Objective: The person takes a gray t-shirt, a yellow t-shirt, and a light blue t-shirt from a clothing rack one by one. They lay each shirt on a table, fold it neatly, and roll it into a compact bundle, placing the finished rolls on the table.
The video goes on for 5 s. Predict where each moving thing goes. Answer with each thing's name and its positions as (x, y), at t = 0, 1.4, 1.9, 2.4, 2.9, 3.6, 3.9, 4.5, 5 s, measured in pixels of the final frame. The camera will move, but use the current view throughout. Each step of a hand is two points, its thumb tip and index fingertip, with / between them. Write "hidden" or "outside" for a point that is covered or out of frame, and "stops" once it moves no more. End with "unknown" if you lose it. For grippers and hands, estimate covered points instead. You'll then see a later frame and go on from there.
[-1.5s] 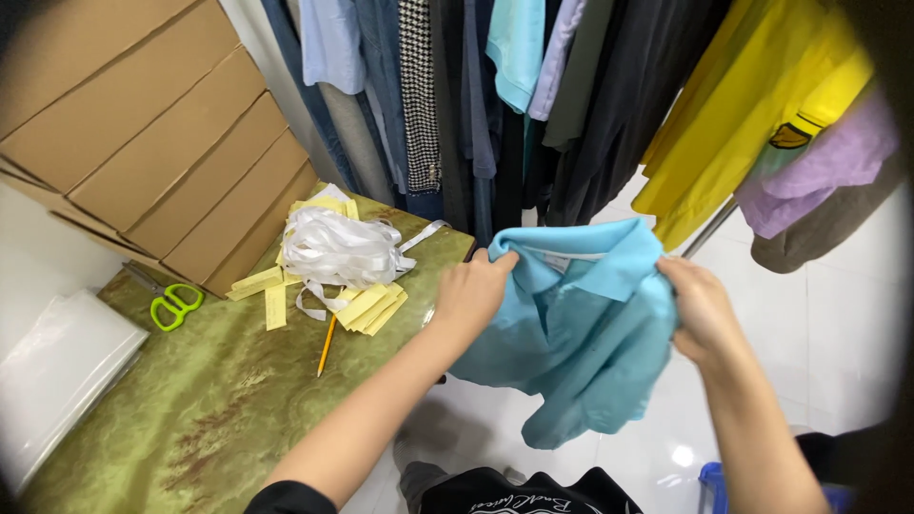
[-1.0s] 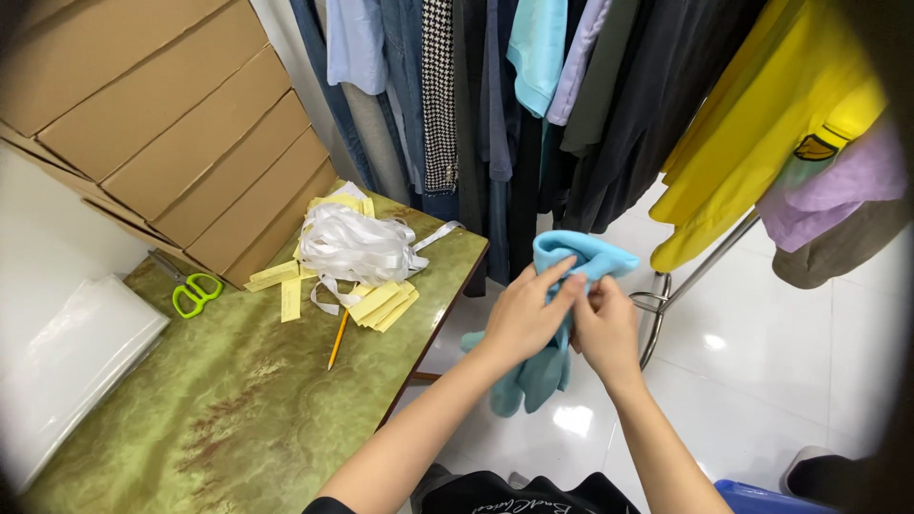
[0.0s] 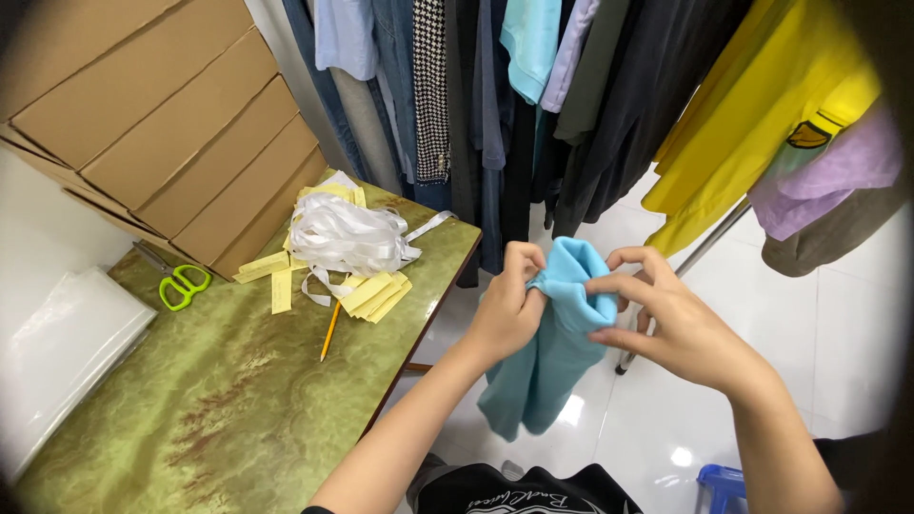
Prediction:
light blue polo shirt: (554, 336) (587, 334) (596, 329) (609, 314) (588, 316) (493, 379) (424, 472) outside outside
left hand: (537, 287)/(539, 270) (538, 311)/(549, 299) (539, 353)/(542, 319) (531, 353)/(523, 314) (520, 364)/(510, 358) (360, 459)/(361, 448) outside outside outside
right hand: (595, 342)/(582, 301) (604, 294)/(607, 270) (628, 283)/(634, 264) (646, 272)/(649, 246) (611, 281)/(615, 249) (556, 287)/(554, 267) (492, 386)/(476, 361) outside/(241, 501) (28, 424)/outside

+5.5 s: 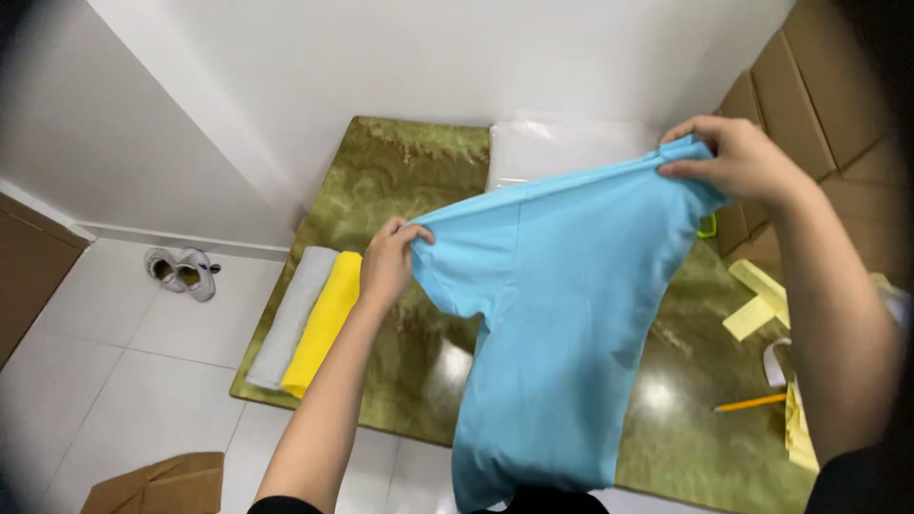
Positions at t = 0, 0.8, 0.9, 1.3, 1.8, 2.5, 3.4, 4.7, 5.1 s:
light blue polo shirt: (564, 314) (547, 309) (537, 319) (549, 311) (552, 315) (555, 322) (558, 325) (552, 333) (548, 355)
left hand: (407, 243)/(430, 244) (446, 248)/(437, 241) (445, 250)/(426, 244) (446, 264)/(423, 250) (467, 279)/(462, 267) (521, 301)/(557, 268) (516, 251)/(518, 243) (544, 258)/(536, 246) (522, 295)/(534, 276)
right hand: (663, 173)/(663, 151) (582, 225)/(583, 215) (529, 285)/(525, 277) (477, 321)/(479, 319) (468, 334)/(470, 304) (587, 279)/(595, 271) (617, 224)/(617, 231) (603, 290)/(605, 271) (605, 300)/(600, 295)

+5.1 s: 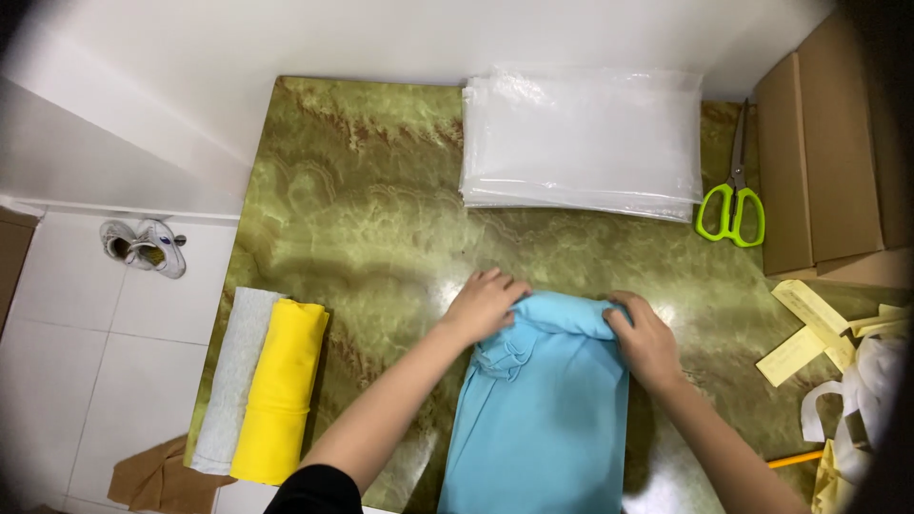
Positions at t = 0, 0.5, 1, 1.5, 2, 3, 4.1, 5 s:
light blue polo shirt: (543, 393) (544, 405) (540, 410) (540, 430) (540, 440) (536, 439) (527, 473) (535, 443)
left hand: (512, 317)/(527, 291) (516, 332)/(509, 327) (510, 337)/(510, 309) (497, 347)/(502, 348) (499, 368)/(500, 350) (486, 383)/(492, 371) (483, 431)/(482, 409) (486, 420)/(497, 392)
right hand: (613, 321)/(608, 315) (608, 361)/(609, 358) (602, 358)/(630, 332) (614, 382)/(620, 377) (600, 386)/(616, 337) (601, 382)/(590, 359) (572, 439)/(580, 393) (587, 429)/(567, 400)

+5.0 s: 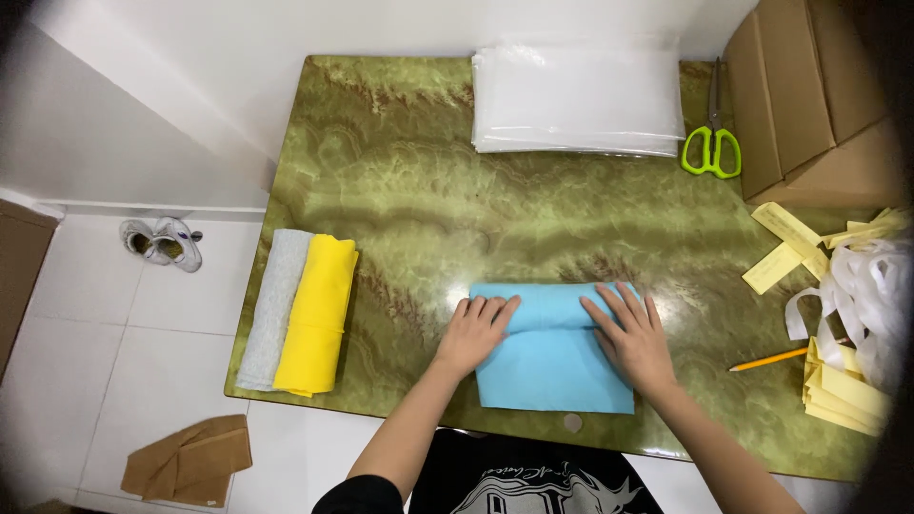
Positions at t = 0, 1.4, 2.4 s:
light blue polo shirt: (553, 343) (543, 339) (382, 327)
left hand: (507, 330)/(517, 298) (501, 348)/(503, 312) (382, 401)/(355, 359)
right hand: (598, 330)/(579, 299) (567, 362)/(571, 316) (415, 308)/(385, 278)

